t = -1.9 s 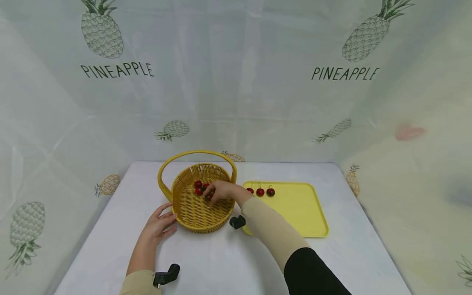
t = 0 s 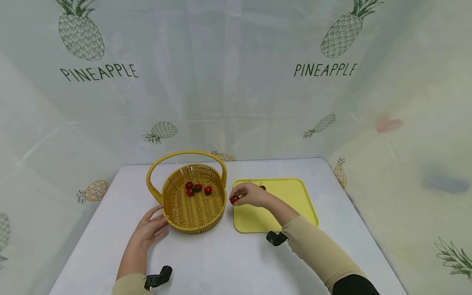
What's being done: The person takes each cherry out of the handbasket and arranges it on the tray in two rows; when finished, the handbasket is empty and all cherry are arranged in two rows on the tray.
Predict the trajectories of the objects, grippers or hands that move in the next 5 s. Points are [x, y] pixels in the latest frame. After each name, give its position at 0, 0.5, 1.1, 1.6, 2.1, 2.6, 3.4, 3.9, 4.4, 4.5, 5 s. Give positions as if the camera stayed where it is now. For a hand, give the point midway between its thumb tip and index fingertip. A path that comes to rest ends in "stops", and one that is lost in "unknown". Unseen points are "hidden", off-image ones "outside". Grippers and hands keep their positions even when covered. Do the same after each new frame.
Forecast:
dark red cherry: [235, 199] [247, 197] [260, 196] [267, 192] [271, 190] stops
right hand: [232, 204] [246, 200] [260, 199] [268, 196] [272, 192] [274, 189] [273, 189] [273, 190] [273, 190] [274, 190] [272, 184]

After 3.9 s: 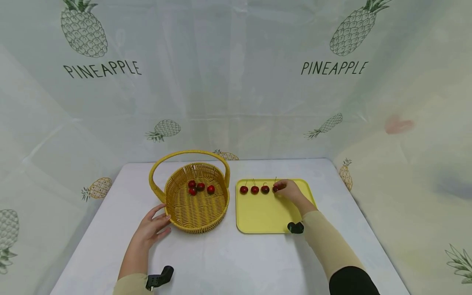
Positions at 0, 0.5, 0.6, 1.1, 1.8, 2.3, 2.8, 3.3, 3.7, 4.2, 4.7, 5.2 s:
red cherry: [211, 189] [211, 189] [211, 189] [211, 189] [211, 189] [211, 189] [211, 189] [211, 189] [209, 189] [207, 188] [205, 189] [203, 194]
right hand: [277, 191] [277, 191] [278, 191] [276, 185] [250, 190] [229, 194] [211, 199] [204, 195] [203, 194] [201, 195] stops

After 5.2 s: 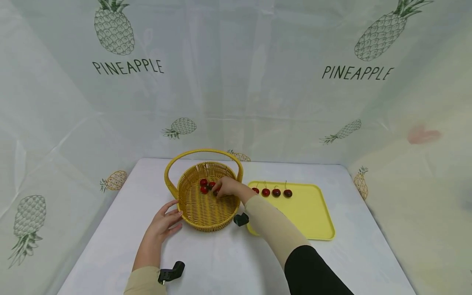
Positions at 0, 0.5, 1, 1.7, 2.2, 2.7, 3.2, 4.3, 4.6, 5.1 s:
red cherry: [215, 193] [216, 198] [225, 200] [244, 205] [253, 207] stops
right hand: [214, 196] [214, 201] [224, 203] [243, 208] [253, 209] [256, 210] [256, 208] [256, 208] [256, 204] [237, 199]

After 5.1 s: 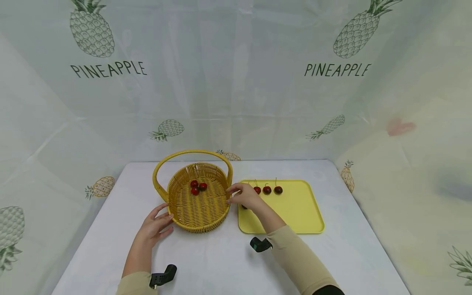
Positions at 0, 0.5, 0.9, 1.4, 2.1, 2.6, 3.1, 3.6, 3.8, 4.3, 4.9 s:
red cherry: [203, 187] [203, 187] [203, 187] [201, 187] [201, 186] [200, 187] [198, 188] [200, 188] [201, 189] [210, 193] [227, 196]
right hand: [227, 198] [210, 196] [203, 192] [200, 189] [199, 189] [199, 190] [198, 189] [197, 190] [199, 192] [207, 196] [225, 200]

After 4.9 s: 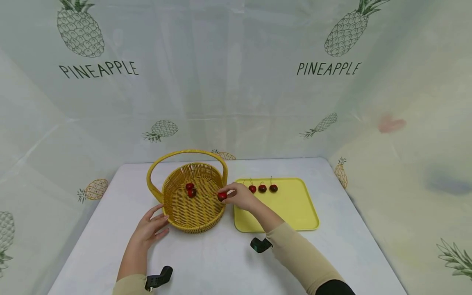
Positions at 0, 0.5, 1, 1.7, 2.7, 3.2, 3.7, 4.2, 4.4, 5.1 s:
red cherry: [222, 196] [237, 198] [248, 201] [253, 202] stops
right hand: [220, 200] [235, 203] [248, 205] [253, 206] [253, 204] [254, 205] [251, 197] [229, 192] [219, 192] [196, 197]

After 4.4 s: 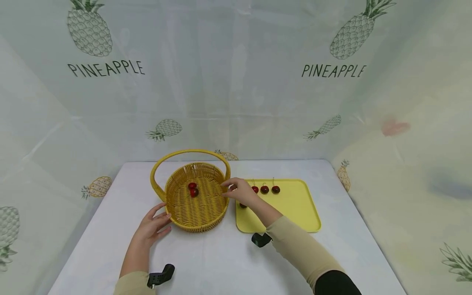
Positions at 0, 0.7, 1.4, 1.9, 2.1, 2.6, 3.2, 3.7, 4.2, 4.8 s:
red cherry: [194, 193] [194, 193] [194, 193] [192, 193] [192, 193] [192, 195] [194, 196] [203, 197] [211, 199] [226, 201]
right hand: [222, 192] [199, 197] [190, 194] [190, 196] [189, 197] [189, 200] [192, 200] [201, 201] [210, 203] [226, 207]

